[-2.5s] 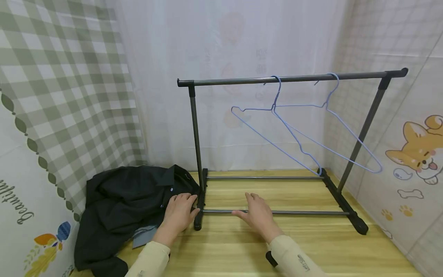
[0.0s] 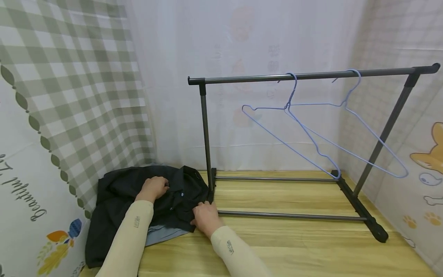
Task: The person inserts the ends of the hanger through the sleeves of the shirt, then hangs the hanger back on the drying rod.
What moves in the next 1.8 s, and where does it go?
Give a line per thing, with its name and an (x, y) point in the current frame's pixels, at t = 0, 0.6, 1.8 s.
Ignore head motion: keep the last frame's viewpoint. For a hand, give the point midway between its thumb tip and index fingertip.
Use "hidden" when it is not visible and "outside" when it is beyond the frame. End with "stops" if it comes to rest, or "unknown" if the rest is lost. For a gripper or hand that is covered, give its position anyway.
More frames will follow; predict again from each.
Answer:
black collared shirt: (149, 205) (152, 206) (160, 211)
left hand: (171, 189) (166, 169) (176, 181)
right hand: (197, 220) (206, 201) (212, 186)

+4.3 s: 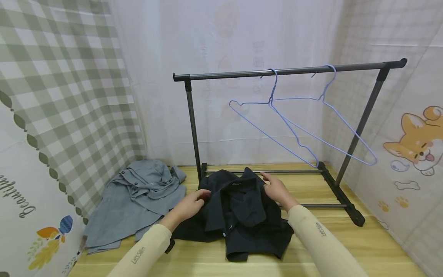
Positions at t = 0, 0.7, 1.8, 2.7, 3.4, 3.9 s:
left hand: (212, 198) (213, 196) (221, 204) stops
right hand: (266, 180) (255, 189) (264, 199) (262, 191) (272, 136) (290, 125)

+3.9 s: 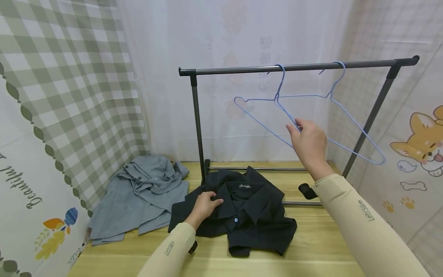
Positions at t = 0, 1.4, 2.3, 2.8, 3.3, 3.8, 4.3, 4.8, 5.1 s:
blue wire hanger: (277, 118) (283, 116) (285, 172) (287, 187) (281, 190) (258, 190) (248, 190) (242, 193) (244, 194)
left hand: (224, 203) (225, 203) (226, 191) (227, 192) (230, 189) (235, 189) (235, 184) (236, 182) (239, 182)
right hand: (297, 122) (310, 124) (318, 176) (321, 187) (315, 186) (287, 182) (275, 182) (264, 185) (249, 178)

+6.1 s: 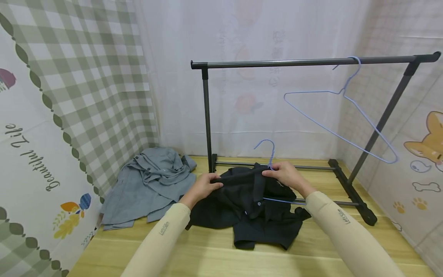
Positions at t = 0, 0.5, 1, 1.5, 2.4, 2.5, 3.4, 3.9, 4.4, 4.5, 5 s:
blue wire hanger: (267, 187) (273, 188) (273, 188) (269, 196) stops
left hand: (227, 184) (211, 176) (209, 186) (190, 181) (192, 192) (186, 184) (191, 199) (165, 181) (174, 212) (167, 202) (148, 176)
right hand: (276, 176) (281, 176) (283, 176) (276, 184) (278, 188) stops

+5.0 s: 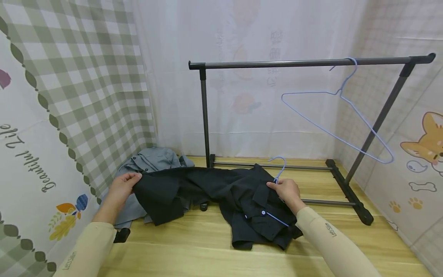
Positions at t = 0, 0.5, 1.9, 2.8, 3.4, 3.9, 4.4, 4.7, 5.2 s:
blue wire hanger: (269, 199) (270, 199) (269, 199) (268, 196) (267, 196) (264, 194) stops
left hand: (146, 177) (147, 204) (127, 201) (211, 171) (216, 181) (214, 173) (226, 188) (213, 190) (236, 186)
right hand: (279, 188) (279, 189) (279, 189) (275, 186) (275, 185) (271, 184) (270, 186) (270, 186) (266, 185)

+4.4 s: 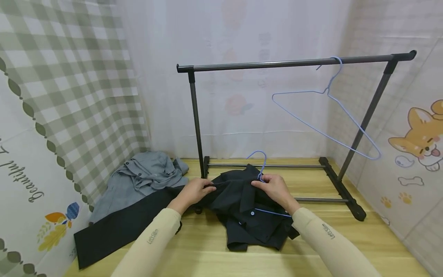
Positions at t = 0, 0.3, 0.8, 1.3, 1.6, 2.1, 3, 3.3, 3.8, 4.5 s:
blue wire hanger: (258, 195) (257, 195) (254, 194) (254, 195) (251, 193) (244, 188) (234, 179) (232, 174) (230, 172) (228, 171)
left hand: (220, 190) (207, 192) (230, 187) (224, 189) (221, 188) (213, 185) (206, 180) (204, 176) (203, 175) (199, 178)
right hand: (263, 186) (263, 186) (259, 185) (260, 186) (259, 185) (266, 189) (279, 177) (281, 178) (267, 192) (277, 179)

